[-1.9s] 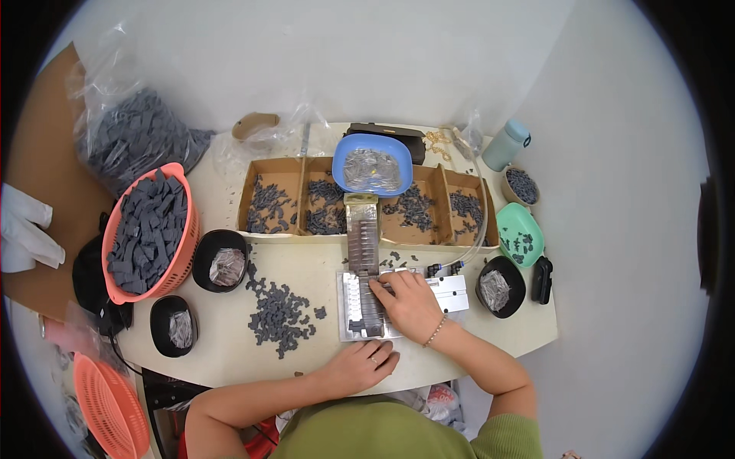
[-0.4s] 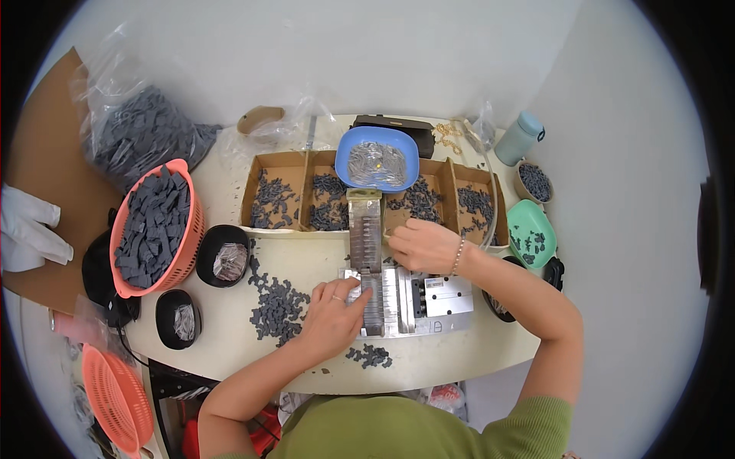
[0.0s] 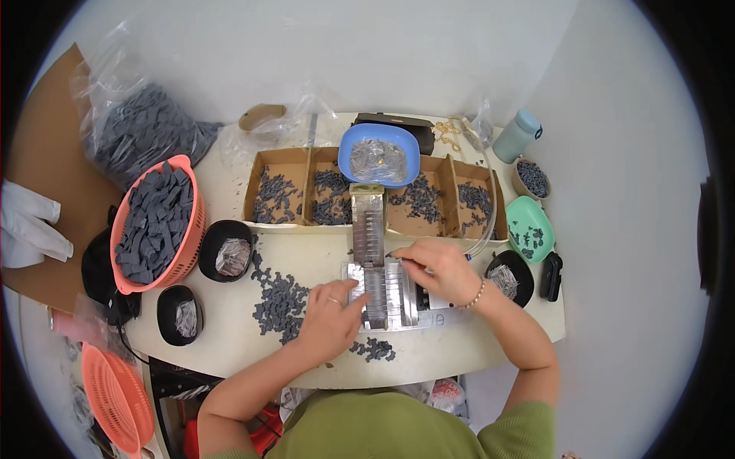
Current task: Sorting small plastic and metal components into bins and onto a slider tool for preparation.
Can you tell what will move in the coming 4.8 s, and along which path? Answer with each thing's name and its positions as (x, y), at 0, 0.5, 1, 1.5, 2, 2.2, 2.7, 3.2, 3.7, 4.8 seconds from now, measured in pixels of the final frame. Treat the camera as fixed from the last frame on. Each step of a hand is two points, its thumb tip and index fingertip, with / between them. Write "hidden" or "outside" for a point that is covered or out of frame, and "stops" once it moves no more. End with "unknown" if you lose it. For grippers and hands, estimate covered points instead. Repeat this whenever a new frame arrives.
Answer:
left hand: (353, 315)/(365, 295) (314, 308)/(320, 291) (328, 193)/(326, 189) (334, 187)/(334, 185) (356, 330)/(365, 314) (353, 337)/(362, 316) (302, 298)/(307, 289) (313, 283)/(313, 279) (350, 319)/(363, 305) (350, 297)/(357, 287)
right hand: (406, 268)/(405, 260) (380, 304)/(363, 296) (390, 307)/(381, 301) (404, 309)/(395, 303) (386, 306)/(377, 301) (375, 304)/(366, 297) (371, 329)/(356, 312) (339, 292)/(332, 285) (372, 295)/(365, 288) (379, 278)/(377, 273)

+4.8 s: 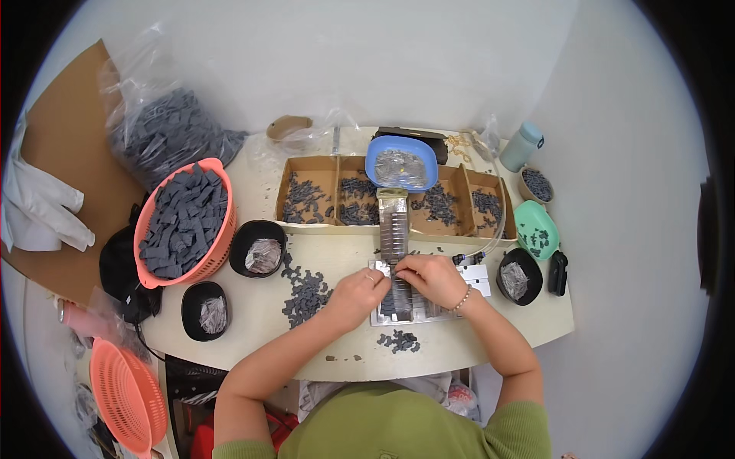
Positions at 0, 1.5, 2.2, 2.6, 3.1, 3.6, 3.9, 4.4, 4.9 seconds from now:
left hand: (375, 294)/(382, 283) (354, 271)/(358, 268) (375, 294)/(385, 280) (333, 298)/(346, 283) (211, 310)/(208, 306) (293, 293)/(291, 294) (392, 307)/(394, 303) (396, 331)/(394, 305) (396, 334)/(401, 309)
right hand: (403, 275)/(401, 270) (518, 243)/(519, 238) (433, 264)/(434, 256) (394, 280)/(388, 270) (465, 262)/(460, 249) (508, 279)/(510, 275) (515, 276)/(514, 273) (509, 260)/(510, 260) (522, 260)/(520, 257)

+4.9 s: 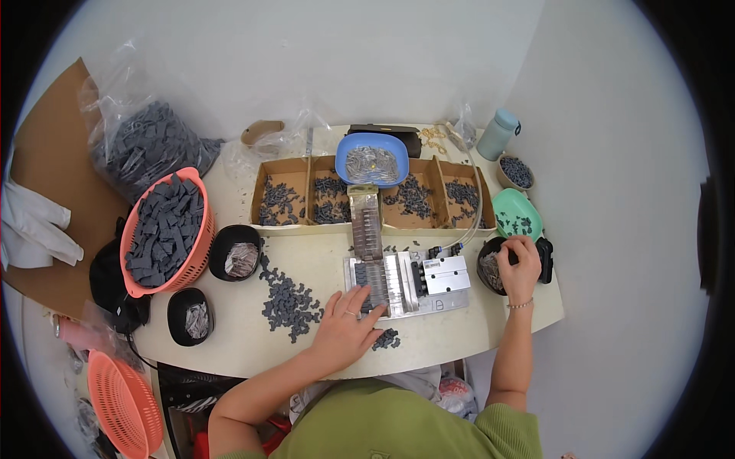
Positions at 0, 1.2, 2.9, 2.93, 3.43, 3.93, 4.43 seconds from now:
hinged ribbed metal jig lid: (365, 224) (365, 224) (364, 224) (365, 225) (372, 286) (374, 286) (368, 222)
left hand: (376, 331)/(379, 306) (239, 256)/(237, 250) (369, 315)/(363, 283) (369, 313)/(362, 281) (325, 289)/(319, 265) (332, 310)/(331, 290) (357, 317)/(360, 302)
right hand: (501, 249)/(499, 247) (386, 177)/(387, 175) (386, 231)/(381, 208) (381, 226)/(377, 202) (385, 324)/(373, 314) (380, 338)/(367, 323) (380, 215)/(384, 184)

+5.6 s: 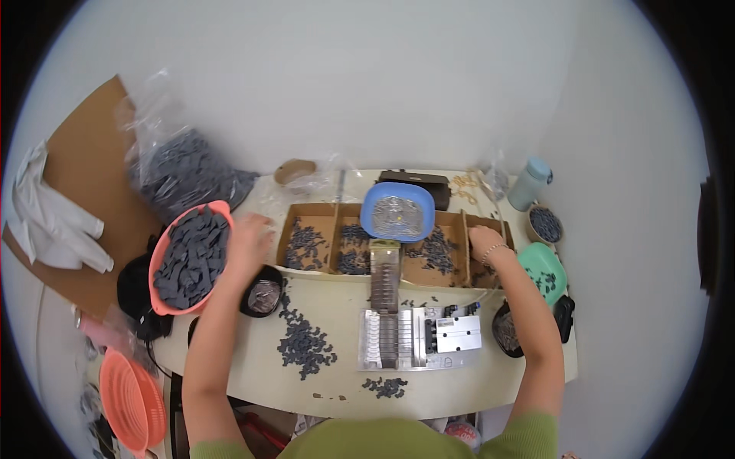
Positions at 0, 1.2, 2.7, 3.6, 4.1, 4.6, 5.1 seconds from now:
left hand: (272, 235)/(271, 227) (376, 361)/(373, 355) (362, 275)/(361, 273) (371, 375)/(379, 355) (364, 372)/(370, 359) (372, 350)/(374, 340) (357, 363)/(362, 353)
right hand: (476, 247)/(473, 242) (391, 345)/(385, 338) (390, 376)/(382, 370) (386, 340)/(384, 335) (392, 354)/(378, 343) (406, 343)/(392, 335) (394, 350)/(385, 343)

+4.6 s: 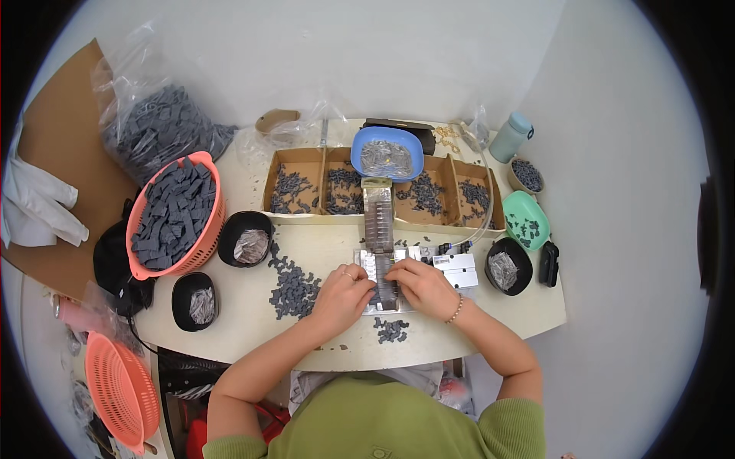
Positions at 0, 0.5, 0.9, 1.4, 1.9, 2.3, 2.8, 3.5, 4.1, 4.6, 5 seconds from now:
left hand: (369, 294)/(371, 284) (355, 310)/(360, 298) (296, 292)/(300, 282) (340, 278)/(335, 273) (364, 300)/(374, 283) (343, 298)/(348, 287) (327, 264)/(331, 260) (368, 285)/(372, 274) (352, 255)/(350, 251) (362, 273)/(365, 266) (365, 280)/(363, 267)
right hand: (403, 285)/(389, 276) (392, 292)/(384, 284) (321, 281)/(319, 274) (380, 282)/(376, 276) (400, 273)/(387, 265) (342, 267)/(340, 261) (388, 261)/(379, 258) (385, 266)/(381, 261) (439, 255)/(431, 244) (531, 224)/(529, 219) (529, 234)/(528, 232)

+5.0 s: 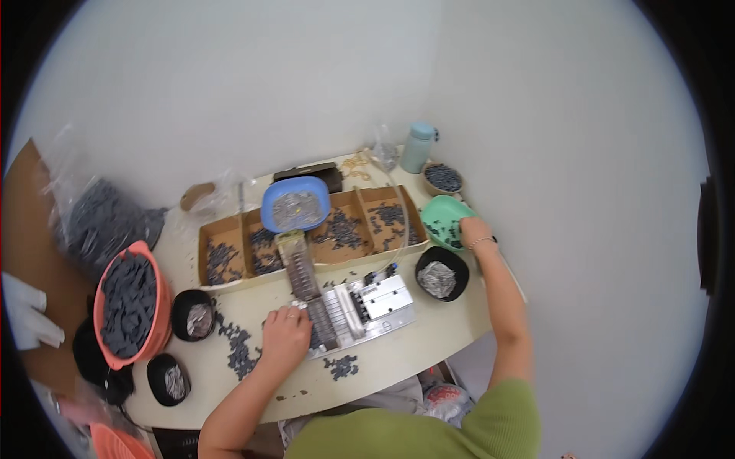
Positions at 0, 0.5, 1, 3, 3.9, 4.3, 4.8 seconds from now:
left hand: (309, 326)/(303, 315) (248, 347)/(241, 332) (176, 377)/(172, 375) (298, 353)/(295, 338) (204, 313)/(201, 314) (324, 335)/(323, 330) (327, 349)/(321, 333)
right hand: (466, 232)/(464, 230) (350, 283)/(346, 276) (325, 313)/(309, 304) (340, 340)/(334, 335) (319, 219)/(319, 212) (318, 211)/(320, 209) (316, 250)/(318, 248)

